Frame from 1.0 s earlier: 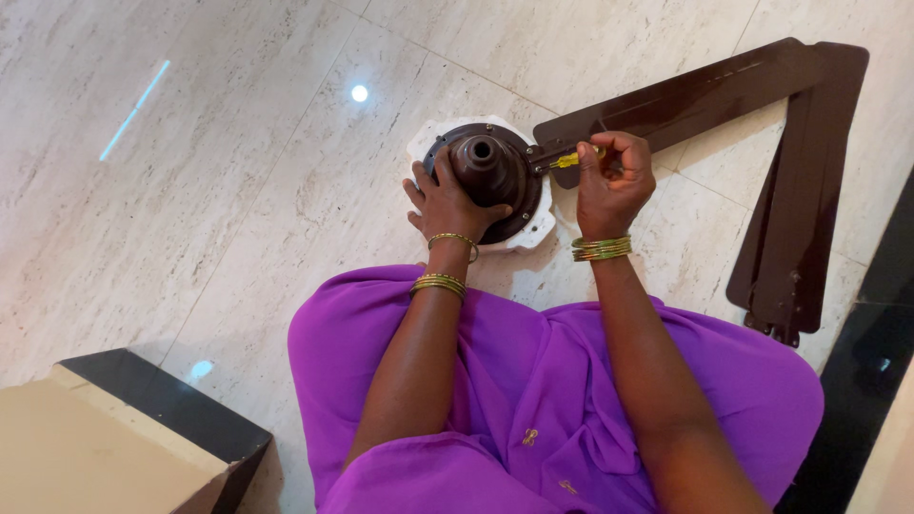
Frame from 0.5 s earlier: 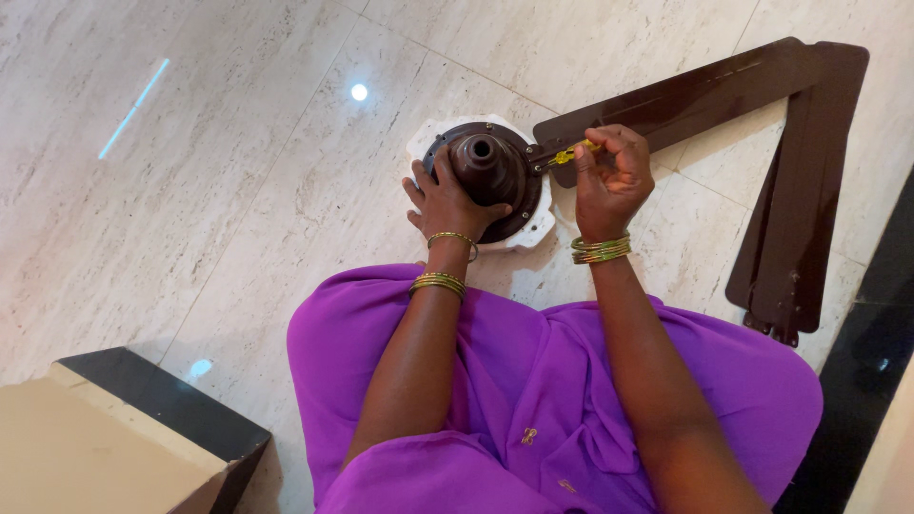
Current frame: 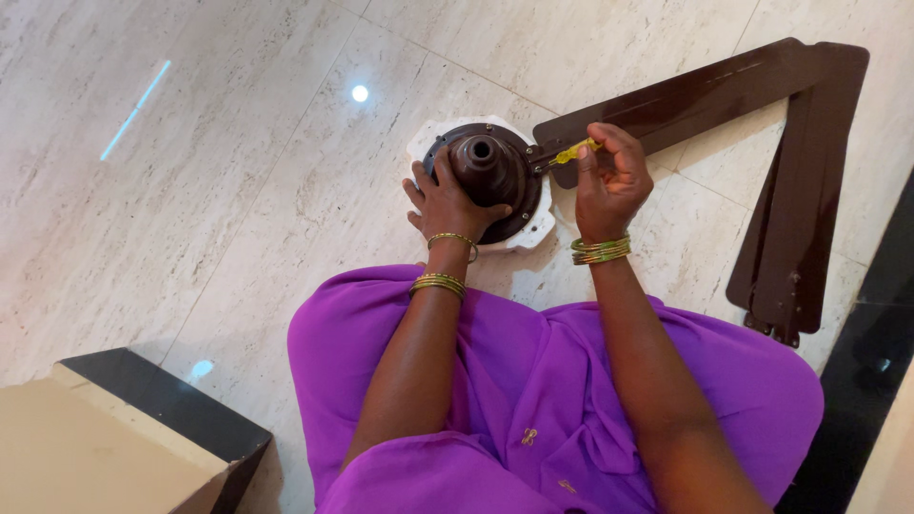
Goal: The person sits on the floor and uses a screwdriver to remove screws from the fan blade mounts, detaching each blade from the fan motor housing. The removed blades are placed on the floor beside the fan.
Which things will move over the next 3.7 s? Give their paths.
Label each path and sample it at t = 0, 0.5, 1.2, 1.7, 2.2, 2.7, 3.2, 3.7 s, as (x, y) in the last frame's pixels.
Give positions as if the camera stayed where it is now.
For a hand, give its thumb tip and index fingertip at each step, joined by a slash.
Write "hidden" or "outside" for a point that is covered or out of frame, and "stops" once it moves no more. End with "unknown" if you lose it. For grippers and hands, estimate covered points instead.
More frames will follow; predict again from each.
yellow-handled screwdriver: (570, 154) (569, 152) (567, 156) (570, 155) (569, 156) (616, 156) hidden hidden
right hand: (584, 146)/(595, 129) (585, 143)/(597, 129) (581, 145)/(593, 135) (590, 144)/(602, 129) (581, 146)/(596, 134) (641, 128)/(646, 118) (538, 177)/(552, 166) (532, 171)/(547, 170)

